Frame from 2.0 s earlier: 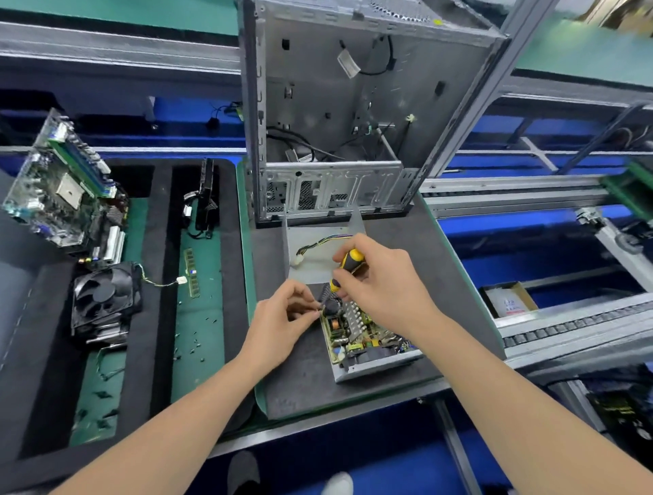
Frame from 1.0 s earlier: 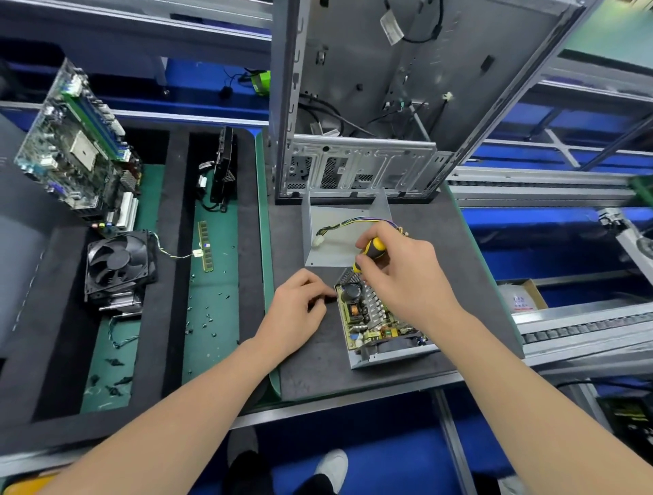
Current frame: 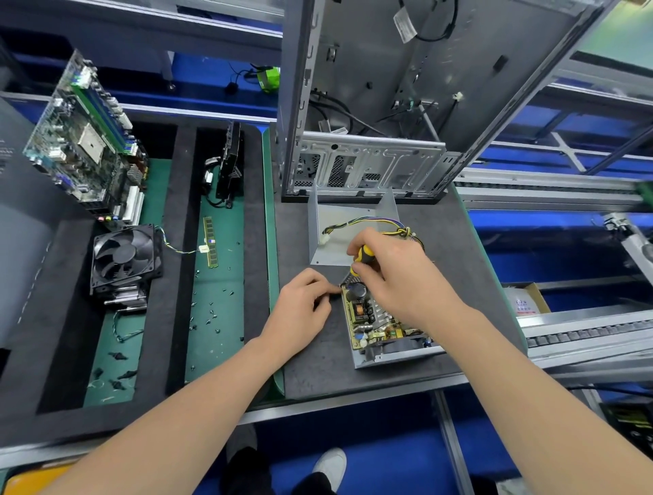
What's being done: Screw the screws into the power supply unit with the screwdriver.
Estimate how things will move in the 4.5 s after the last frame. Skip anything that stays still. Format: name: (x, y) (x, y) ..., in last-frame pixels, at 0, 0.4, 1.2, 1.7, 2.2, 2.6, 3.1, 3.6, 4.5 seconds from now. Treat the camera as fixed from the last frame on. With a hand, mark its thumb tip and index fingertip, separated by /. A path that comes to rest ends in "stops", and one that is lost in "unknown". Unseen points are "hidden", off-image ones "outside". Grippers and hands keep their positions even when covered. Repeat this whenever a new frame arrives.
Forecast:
left hand: (323, 296)/(338, 289) (324, 295)/(339, 287) (323, 296)/(340, 286) (323, 296)/(341, 287) (323, 297)/(341, 286) (322, 298)/(341, 287) (325, 295)/(340, 286) (331, 291)/(346, 272) (335, 287)/(345, 281)
right hand: (358, 266)/(355, 255) (341, 255)/(374, 253) (339, 252)/(361, 247) (349, 256)/(354, 252) (358, 263)/(353, 254) (341, 247)/(365, 245) (332, 250)/(362, 245) (344, 256)/(357, 251) (352, 264)/(353, 253)

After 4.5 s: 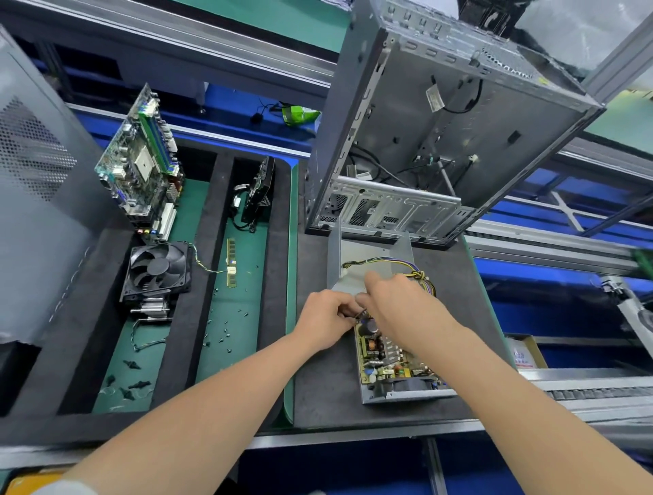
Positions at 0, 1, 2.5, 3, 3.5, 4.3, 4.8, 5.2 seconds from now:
yellow and black screwdriver: hidden hidden (377, 305) (394, 297) (409, 286) (426, 300) (420, 299) (420, 299)
left hand: (350, 320)/(359, 315) (346, 325)/(360, 316) (346, 321)/(360, 319) (344, 324)/(356, 314) (342, 311)/(348, 319) (354, 332)/(343, 316) (354, 336)/(336, 312) (347, 335)/(333, 313)
right hand: (371, 301)/(372, 290) (364, 287)/(377, 282) (373, 279)/(392, 283) (394, 268)/(411, 277) (405, 259)/(421, 278) (400, 327)/(380, 303) (390, 331)/(383, 303) (387, 335)/(378, 305)

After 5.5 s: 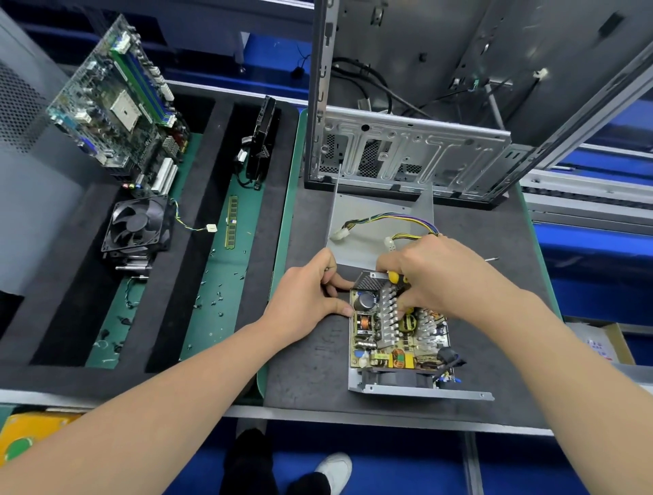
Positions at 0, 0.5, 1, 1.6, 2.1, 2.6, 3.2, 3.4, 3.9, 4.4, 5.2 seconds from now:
yellow and black screwdriver: (434, 269) (403, 211) (382, 220) (377, 232) (391, 252) (390, 262) (382, 265) (380, 264) (374, 266) (364, 267) (369, 271)
small screw: hidden hidden (320, 253) (326, 258) (346, 287) hidden hidden hidden hidden hidden hidden
left hand: (350, 313)/(320, 281) (319, 259)/(326, 279) (319, 260)/(339, 259) (324, 262)/(346, 264) (344, 284)/(342, 284) (335, 288)/(351, 280) (338, 300)/(347, 295) (338, 299)/(346, 293) (336, 298)/(347, 292) (349, 299)/(349, 292) (339, 286)/(354, 284)
right hand: (392, 311)/(387, 274) (393, 163)/(404, 198) (390, 194)/(390, 213) (377, 224)/(381, 220) (390, 239)/(397, 242) (379, 250)/(389, 256) (367, 258)/(379, 262) (365, 258)/(376, 262) (355, 266)/(367, 261) (328, 244)/(388, 263) (351, 259)/(371, 254)

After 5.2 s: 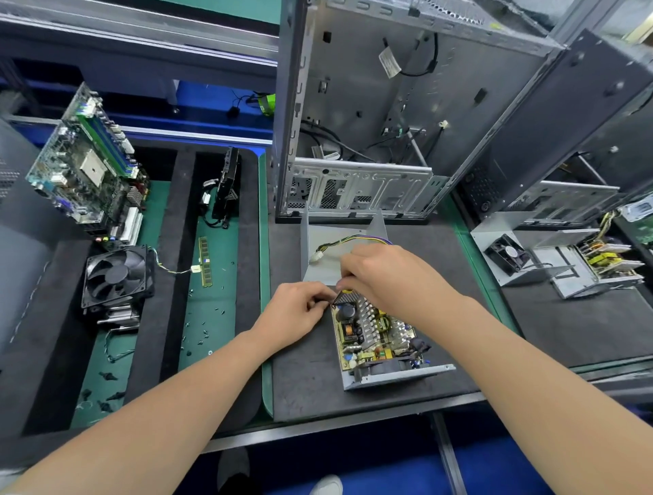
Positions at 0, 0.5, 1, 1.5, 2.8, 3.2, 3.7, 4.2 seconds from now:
yellow and black screwdriver: (352, 285) (354, 287) (355, 285) (358, 284) (356, 290) (363, 290) (352, 298) (349, 288)
left hand: (321, 304)/(334, 299) (328, 315)/(326, 304) (332, 311)/(329, 308) (331, 310)/(329, 306) (327, 317)/(325, 313) stops
right hand: (336, 278)/(349, 271) (345, 273)/(358, 274) (347, 272)/(357, 275) (354, 269)/(363, 275) (350, 277)/(365, 282) (361, 275)/(369, 280) (347, 286)/(362, 287) (343, 281)/(344, 273)

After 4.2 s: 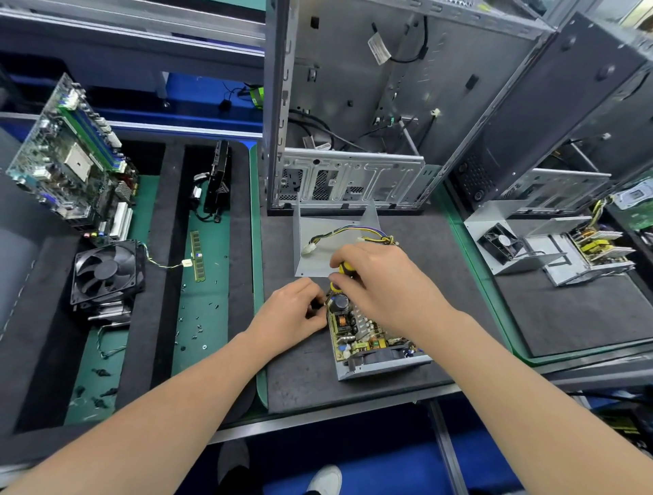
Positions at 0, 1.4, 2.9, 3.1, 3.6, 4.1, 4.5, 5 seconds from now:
yellow and black screwdriver: (341, 278) (345, 274) (338, 269) (334, 271) (337, 276) (326, 282) (330, 279) (334, 276)
left hand: (323, 310)/(319, 305) (324, 303)/(326, 299) (323, 300)/(325, 296) stops
right hand: (334, 271)/(336, 263) (342, 270)/(340, 264) (315, 268)/(344, 269) (333, 272)/(328, 271) (326, 262)/(341, 264) (325, 280)/(324, 272) (323, 277)/(323, 270) (314, 272)/(328, 266)

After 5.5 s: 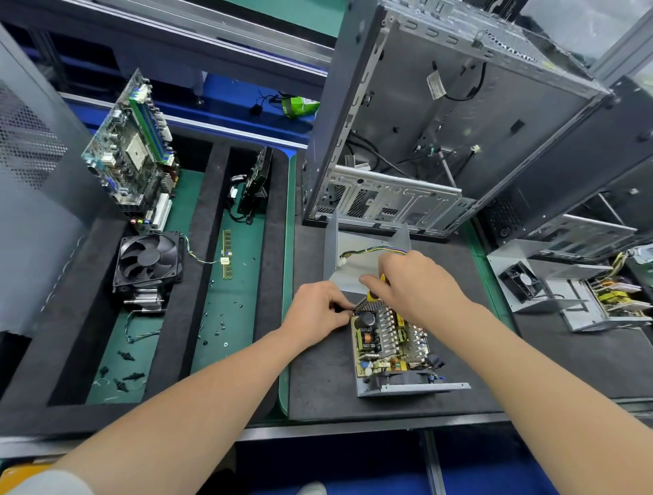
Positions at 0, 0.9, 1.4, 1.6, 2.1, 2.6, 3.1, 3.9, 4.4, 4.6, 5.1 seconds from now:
yellow and black screwdriver: (374, 291) (374, 291) (373, 295) (373, 295) (384, 288) (350, 273) (302, 267) (318, 264) (321, 263) (321, 266) (325, 261)
left hand: (349, 314)/(355, 307) (351, 313)/(356, 308) (350, 314)/(355, 307) (352, 315)/(356, 307) (351, 322)/(350, 310) (295, 306)/(287, 304) (214, 312)/(222, 300) (223, 296)/(236, 294) (227, 341)/(233, 329) (242, 352)/(238, 336) (242, 310)/(248, 311)
right hand: (362, 275)/(389, 281) (369, 291)/(371, 290) (356, 276)/(392, 288) (362, 278)/(392, 290) (383, 263)/(406, 285) (356, 250)/(368, 279) (303, 262)/(307, 266) (319, 258)/(324, 260) (323, 257)/(329, 259) (321, 259)/(329, 260) (326, 255)/(331, 258)

